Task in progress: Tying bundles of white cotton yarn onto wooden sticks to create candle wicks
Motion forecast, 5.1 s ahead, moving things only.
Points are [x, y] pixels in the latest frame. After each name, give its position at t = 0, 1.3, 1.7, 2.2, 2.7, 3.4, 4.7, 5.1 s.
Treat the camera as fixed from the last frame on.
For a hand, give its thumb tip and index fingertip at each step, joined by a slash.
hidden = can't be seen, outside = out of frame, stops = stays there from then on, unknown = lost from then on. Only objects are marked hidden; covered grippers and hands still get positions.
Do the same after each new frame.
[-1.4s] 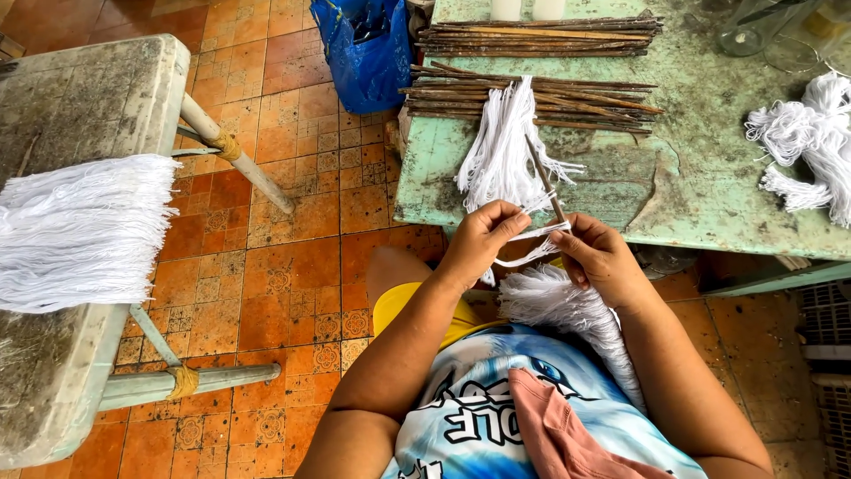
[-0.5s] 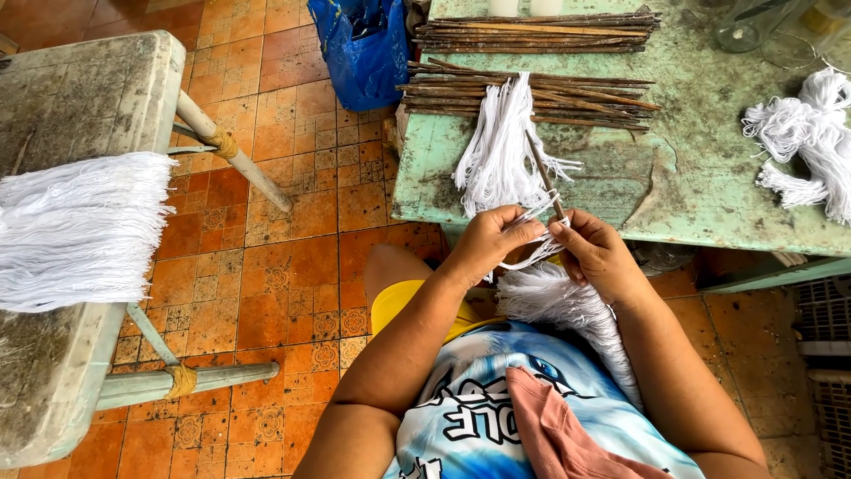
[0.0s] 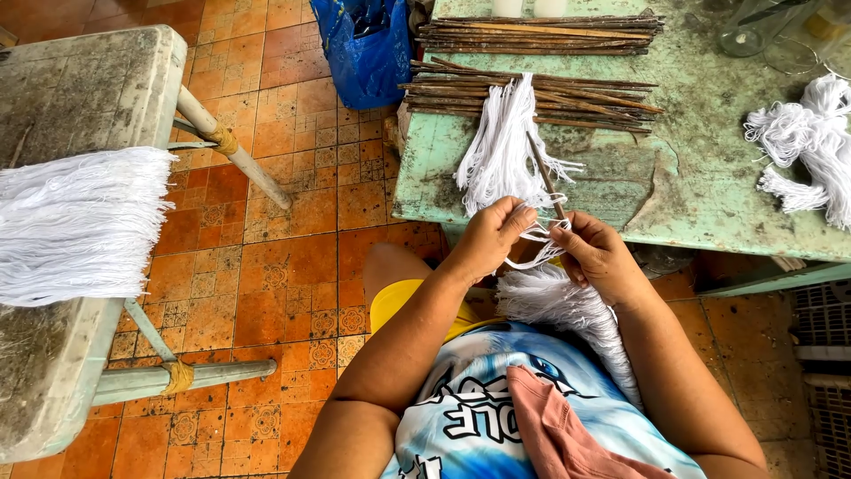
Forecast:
pointed wooden stick: [557, 206] [553, 207] [558, 209] [547, 214] [520, 230] [527, 215] [549, 206] [549, 210]
thick white yarn bundle: [569, 307] [568, 310] [570, 308] [562, 308] [552, 319] [563, 316] [566, 304] [565, 306]
small bunch of white yarn strands: [535, 241] [526, 232] [524, 235] [480, 254] [496, 276] [530, 253] stops
left hand: [532, 210]/[535, 217] [525, 210]/[520, 185] [514, 225]/[519, 209] [393, 276]/[400, 273] [518, 223]/[538, 218] [540, 281]/[534, 290] [517, 228]/[523, 234] [517, 231]/[523, 237]
right hand: [554, 230]/[554, 236] [550, 237]/[550, 242] [559, 228]/[554, 230] [546, 231]/[542, 238] [520, 258]/[519, 267] [543, 253]/[523, 231] [542, 239]/[541, 242] [542, 241]/[543, 245]

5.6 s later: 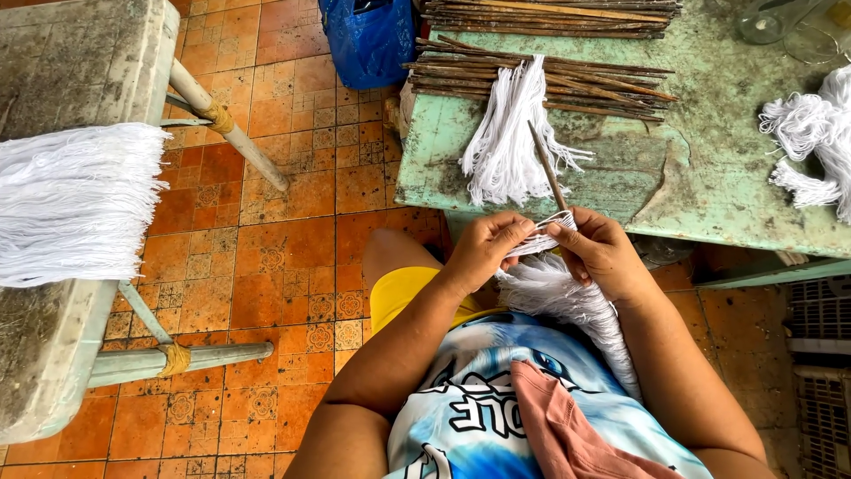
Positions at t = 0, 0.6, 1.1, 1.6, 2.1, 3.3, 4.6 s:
small bunch of white yarn strands: [537, 236] [543, 231] [541, 228] [538, 225] [534, 224] [517, 219] [528, 221]
left hand: [529, 222]/[535, 234] [532, 220]/[536, 234] [531, 225]/[530, 231] [542, 231]/[537, 237] [521, 212]/[524, 218] [507, 210]/[508, 214] [525, 221]/[523, 224]
right hand: [552, 227]/[552, 236] [550, 230]/[552, 241] [563, 226]/[557, 235] [555, 233]/[554, 241] [548, 238]/[549, 242] [540, 244]/[540, 245] [541, 243]/[544, 243]

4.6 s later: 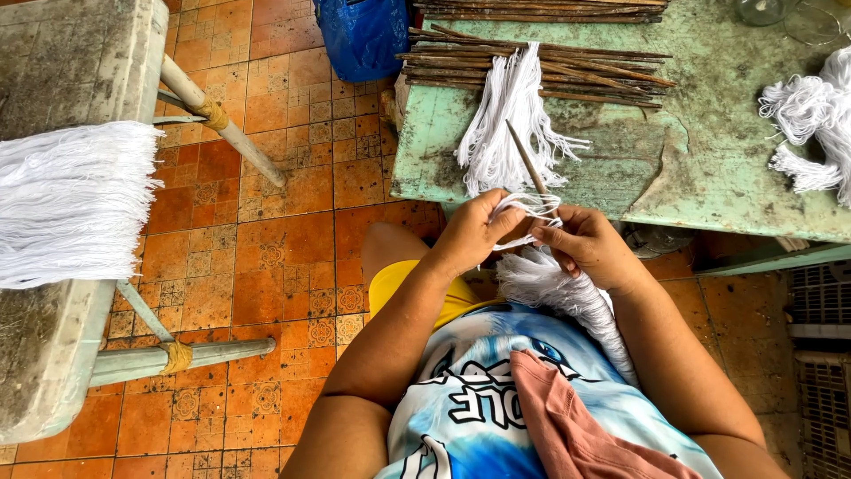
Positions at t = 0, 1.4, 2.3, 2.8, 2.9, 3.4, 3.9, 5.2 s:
pointed wooden stick: [544, 196] [550, 193] [549, 193] [546, 203] [542, 205] [529, 228] [551, 205] [554, 201]
small bunch of white yarn strands: [524, 213] [523, 215] [526, 213] [524, 216] [530, 224] [519, 231] [520, 211] [531, 213]
left hand: [520, 213]/[519, 216] [529, 226]/[519, 228] [527, 226]/[514, 230] [527, 241]/[517, 249] [532, 248]/[530, 231] [524, 187]/[546, 223] [527, 244]/[522, 237] [542, 229]/[528, 237]
right hand: [537, 234]/[540, 235] [539, 238]/[544, 227] [538, 238]/[546, 219] [547, 233]/[552, 221] [546, 238]/[551, 228] [558, 268]/[562, 236] [560, 266]/[560, 229] [543, 253]/[549, 260]

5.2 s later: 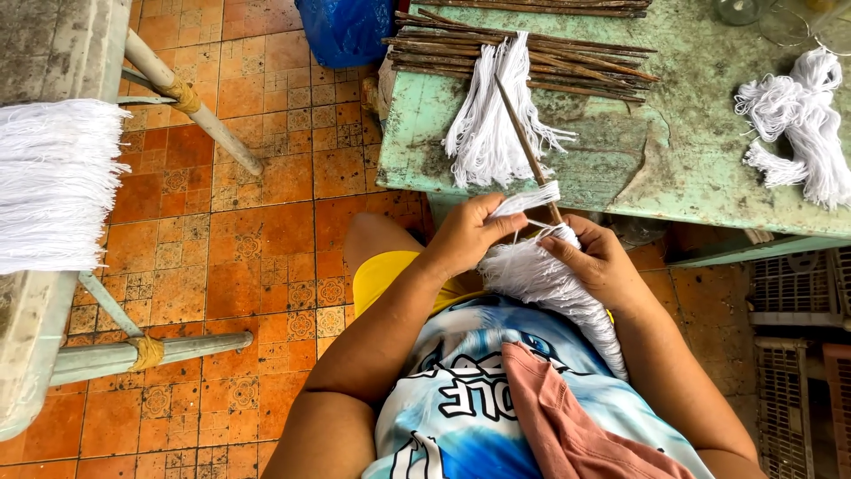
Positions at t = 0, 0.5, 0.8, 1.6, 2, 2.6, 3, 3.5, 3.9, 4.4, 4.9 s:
pointed wooden stick: [545, 190] [549, 194] [549, 198] [530, 203] [532, 191] [536, 161] [596, 115] [551, 148] [533, 156] [563, 141] [566, 151]
thick white yarn bundle: [556, 279] [558, 281] [555, 283] [548, 286] [558, 277] [554, 250] [586, 235] [566, 217] [552, 218] [575, 240] [577, 254]
small bunch of white yarn strands: [523, 202] [527, 198] [531, 204] [516, 202] [525, 202] [531, 158] [530, 116] [534, 98] [523, 99] [545, 102] [580, 144]
left hand: [533, 218]/[519, 226] [539, 214]/[535, 216] [541, 235]/[539, 222] [525, 205]/[526, 169] [536, 175]/[552, 201] [538, 198]/[532, 190] [414, 117]/[412, 124] [511, 9]/[507, 9] [508, 18]/[511, 13] outside [385, 13]/outside
right hand: [534, 242]/[539, 249] [536, 238]/[539, 243] [533, 238]/[534, 243] [531, 249]/[531, 253] [543, 232]/[547, 245] [533, 189]/[531, 181] [612, 171]/[596, 108] [568, 166]/[546, 140] [550, 171]/[527, 150] [581, 169]/[560, 139] [585, 177]/[540, 145]

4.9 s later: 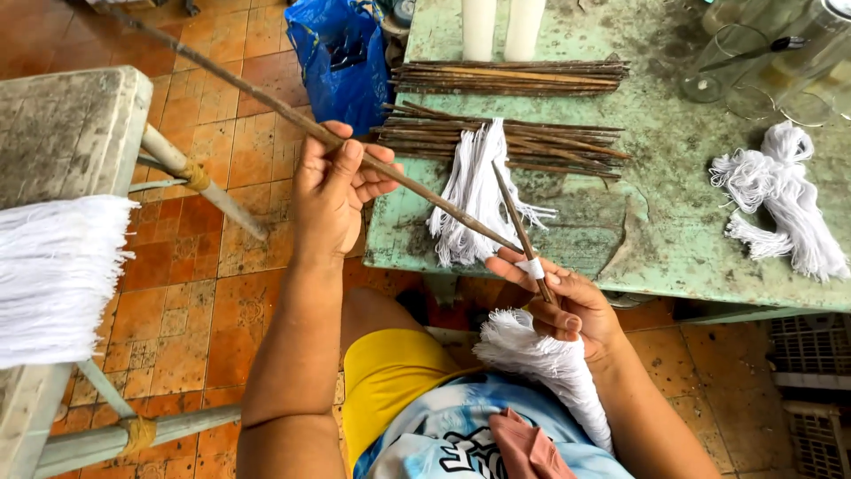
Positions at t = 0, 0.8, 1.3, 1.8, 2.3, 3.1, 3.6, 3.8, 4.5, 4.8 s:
pointed wooden stick: [531, 255] [534, 260] [573, 252] [491, 303] [575, 261] [583, 255] [550, 278] [551, 273] [551, 271] [567, 257]
thick white yarn bundle: [548, 359] [550, 366] [561, 359] [543, 380] [574, 352] [574, 344] [560, 359] stops
small bunch of white yarn strands: [529, 269] [531, 279] [526, 278] [434, 211] [392, 227] [501, 187] stops
long brown wooden stick: [326, 136] [370, 155] [547, 261] [394, 146] [454, 140] [519, 120] [509, 128] stops
small bunch of white yarn strands: hidden hidden hidden hidden hidden hidden hidden hidden [539, 284] [517, 289]
left hand: [351, 147]/[347, 133] [388, 157]/[384, 146] [481, 277]/[485, 268] [360, 215]/[354, 178] [344, 159]/[360, 143] [502, 180]/[506, 172] [547, 327]/[545, 316] [540, 307]/[541, 309] [530, 282]/[532, 286] [485, 303]/[493, 304]
right hand: [551, 281]/[506, 249] [551, 282]/[503, 260] [587, 253]/[549, 235] [516, 337]/[495, 253] [579, 289]/[569, 289] [580, 274]/[569, 273] [553, 293]/[540, 284] [554, 287]/[540, 283] [561, 276]/[539, 266] [556, 277]/[543, 273]

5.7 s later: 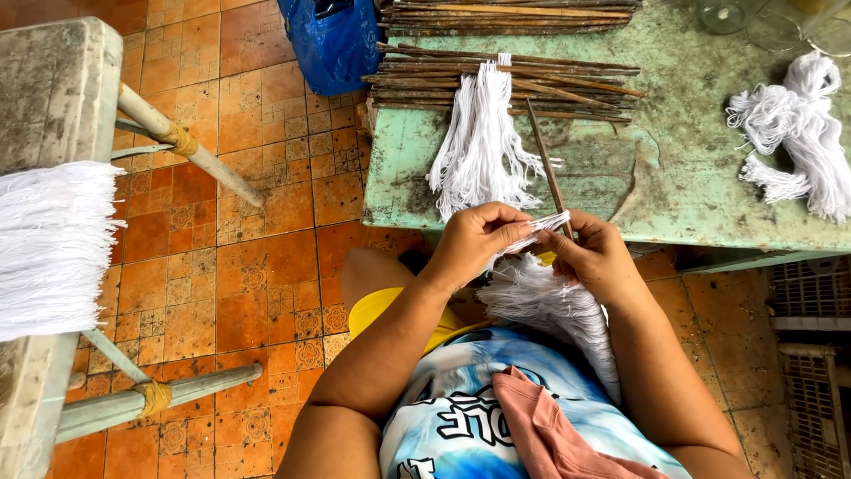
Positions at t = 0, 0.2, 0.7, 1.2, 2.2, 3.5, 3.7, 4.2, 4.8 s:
pointed wooden stick: [558, 205] [558, 201] [556, 207] [554, 204] [547, 209] [538, 213] [542, 215] stops
small bunch of white yarn strands: [529, 233] [527, 239] [527, 244] [531, 241] [516, 227] [516, 222] [504, 229] [521, 230] [525, 232]
left hand: [530, 226]/[529, 215] [527, 223]/[530, 218] [515, 207]/[513, 202] [528, 247]/[524, 240] [516, 217]/[514, 220] [523, 200]/[520, 201] [498, 184]/[499, 193] [515, 226]/[516, 232] [515, 216]/[513, 229]
right hand: [541, 235]/[546, 240] [549, 226]/[550, 241] [544, 237]/[541, 241] [542, 237]/[547, 233] [547, 226]/[539, 222] [528, 244]/[531, 247] [534, 247]/[537, 250] stops

